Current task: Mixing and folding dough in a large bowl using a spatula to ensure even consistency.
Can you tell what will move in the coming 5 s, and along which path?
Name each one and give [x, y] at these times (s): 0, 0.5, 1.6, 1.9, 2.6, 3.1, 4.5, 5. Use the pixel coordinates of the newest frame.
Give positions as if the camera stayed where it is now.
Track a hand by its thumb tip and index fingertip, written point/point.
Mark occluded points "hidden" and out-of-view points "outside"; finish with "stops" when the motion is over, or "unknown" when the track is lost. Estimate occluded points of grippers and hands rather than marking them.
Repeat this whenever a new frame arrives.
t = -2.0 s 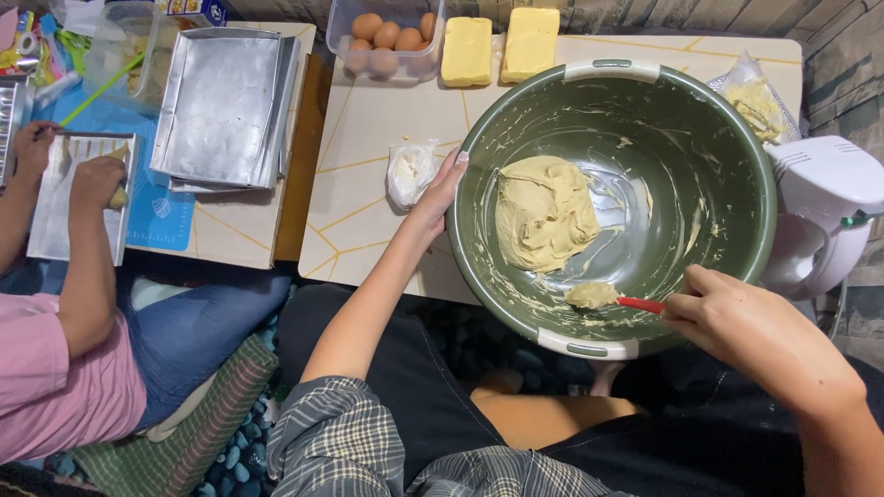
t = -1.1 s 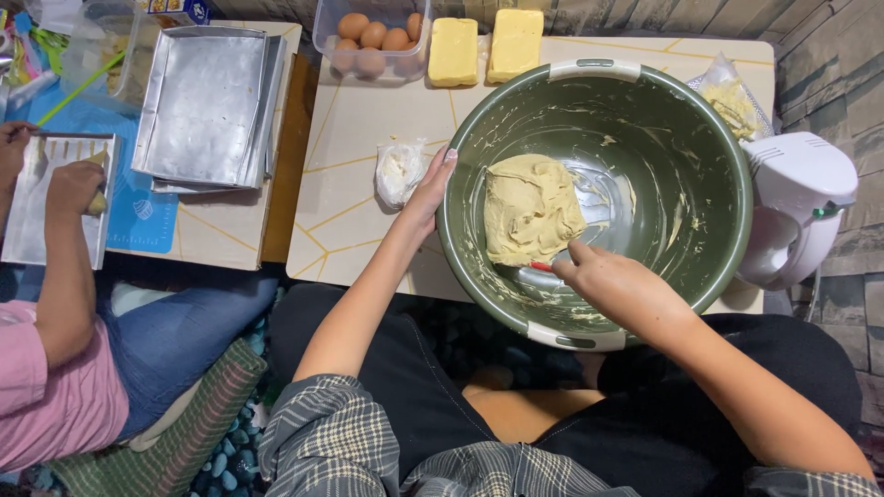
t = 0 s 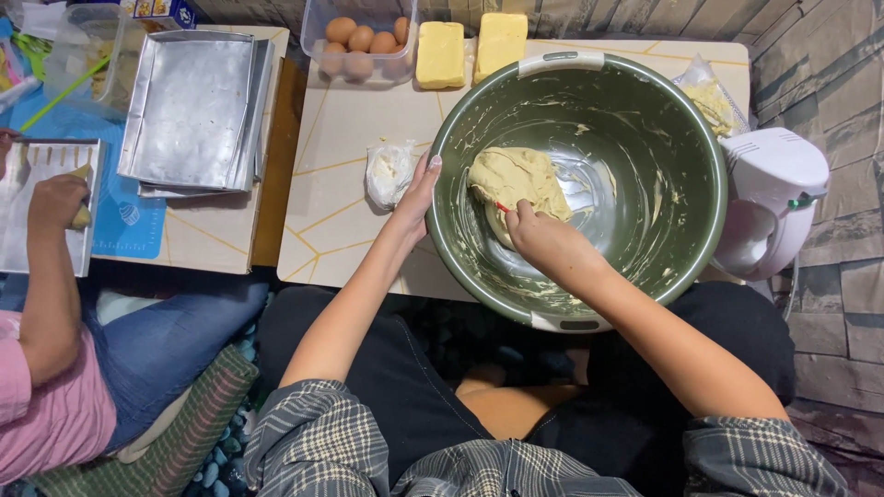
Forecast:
red spatula: [501, 207] [521, 198] [582, 179] [571, 182] [572, 155] [549, 161] [577, 168] [564, 176]
left hand: [434, 161]/[432, 148] [447, 161]/[442, 159] [456, 168]/[444, 149] stops
right hand: [535, 229]/[529, 233] [555, 214]/[557, 212] [614, 202]/[630, 208] [608, 211]/[614, 218] [617, 185]/[618, 209] [582, 184]/[589, 190] [614, 192]/[622, 197] [605, 200]/[625, 207]

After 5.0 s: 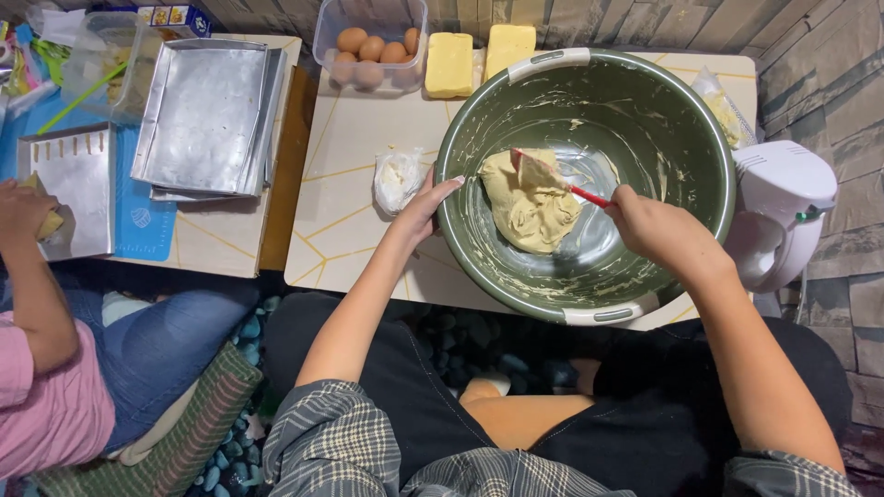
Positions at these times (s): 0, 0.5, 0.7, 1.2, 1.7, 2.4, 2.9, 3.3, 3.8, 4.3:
red spatula: [569, 188] [557, 242] [551, 230] [551, 190] [590, 166] [566, 215] [647, 161] [613, 165] [571, 171] [544, 204]
left hand: [462, 179]/[446, 158] [462, 182]/[441, 157] [463, 183]/[442, 155] [460, 194]/[455, 164] [461, 195]/[450, 164] stops
right hand: [610, 212]/[630, 219] [606, 252]/[604, 242] [605, 240]/[610, 233] [596, 213]/[604, 207] [627, 190]/[621, 169] [605, 241]/[586, 223] [692, 199]/[699, 190] [652, 195]/[673, 211] [605, 195]/[596, 193] [574, 236]/[566, 226]

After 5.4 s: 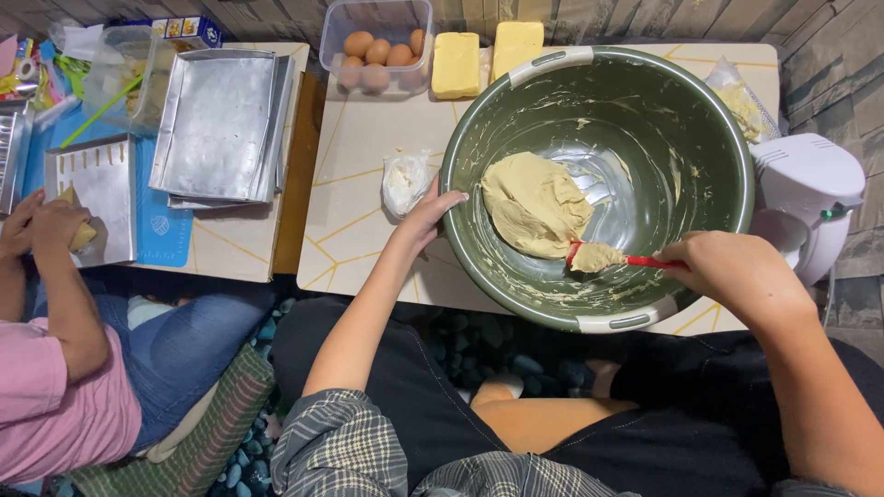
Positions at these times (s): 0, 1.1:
red spatula: [628, 260] [576, 260]
right hand: [664, 273]/[664, 265] [603, 271]/[622, 268]

